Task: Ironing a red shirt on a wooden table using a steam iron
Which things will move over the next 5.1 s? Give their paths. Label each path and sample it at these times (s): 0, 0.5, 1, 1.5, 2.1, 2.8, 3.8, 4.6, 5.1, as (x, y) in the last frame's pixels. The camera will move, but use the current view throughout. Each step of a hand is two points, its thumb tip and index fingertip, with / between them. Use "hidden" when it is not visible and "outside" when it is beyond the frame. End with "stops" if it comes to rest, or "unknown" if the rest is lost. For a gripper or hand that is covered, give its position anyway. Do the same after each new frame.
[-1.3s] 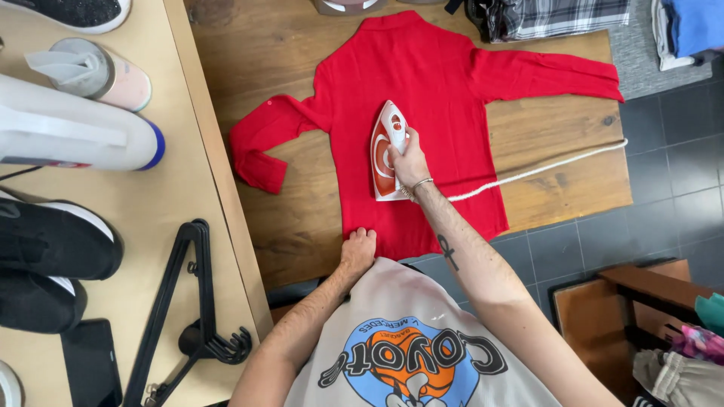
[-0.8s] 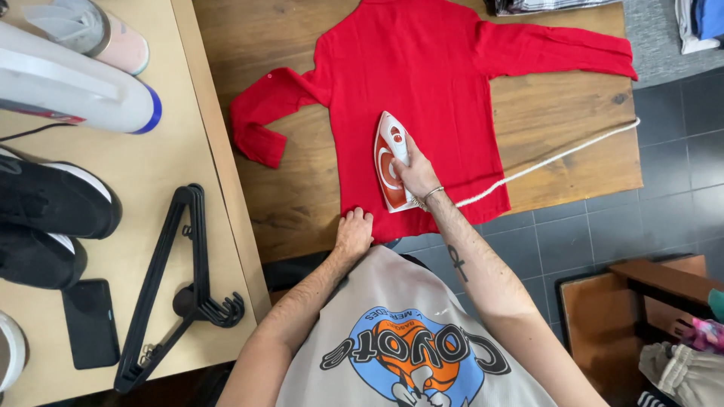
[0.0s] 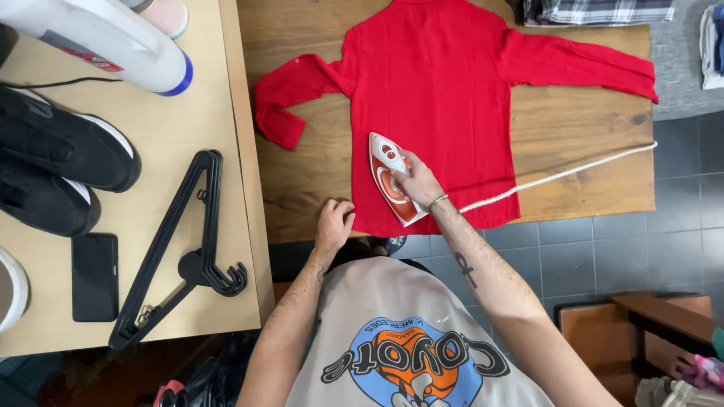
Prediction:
white and orange steam iron: (393, 180) (381, 124) (375, 116) (379, 174) (400, 215) (489, 166) (498, 118) (509, 171) (513, 208)
left hand: (353, 214)/(351, 207) (355, 216)/(347, 212) (347, 206)/(346, 207) (335, 198)/(343, 208) (327, 200)/(337, 207) (402, 206)/(398, 207) (402, 223)/(396, 199) stops
right hand: (395, 171)/(396, 153) (385, 113)/(388, 100) (383, 106)/(381, 95) (380, 172)/(378, 151) (391, 212)/(382, 190) (473, 154)/(481, 132) (486, 108)/(502, 96) (497, 165)/(511, 149) (499, 205)/(505, 183)

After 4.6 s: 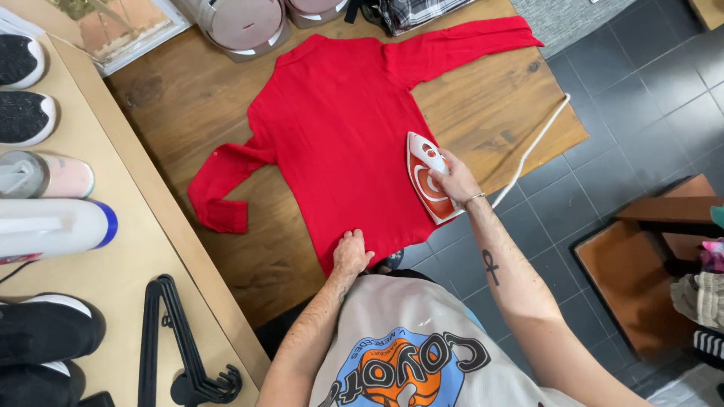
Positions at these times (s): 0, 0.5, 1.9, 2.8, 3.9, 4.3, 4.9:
white and orange steam iron: (431, 177) (448, 207) (555, 88) stops
left hand: (372, 254)/(358, 235) (372, 255)/(358, 236) (366, 246)/(358, 247) (379, 255)/(374, 258) (380, 254)/(372, 256) (378, 256)/(361, 258) (384, 253)/(368, 257)
right hand: (426, 170)/(433, 150) (444, 205)/(441, 182) (572, 107)/(573, 99) (550, 112)/(555, 89) (540, 150)/(552, 154) (506, 111)/(535, 104) (474, 164)/(494, 167)

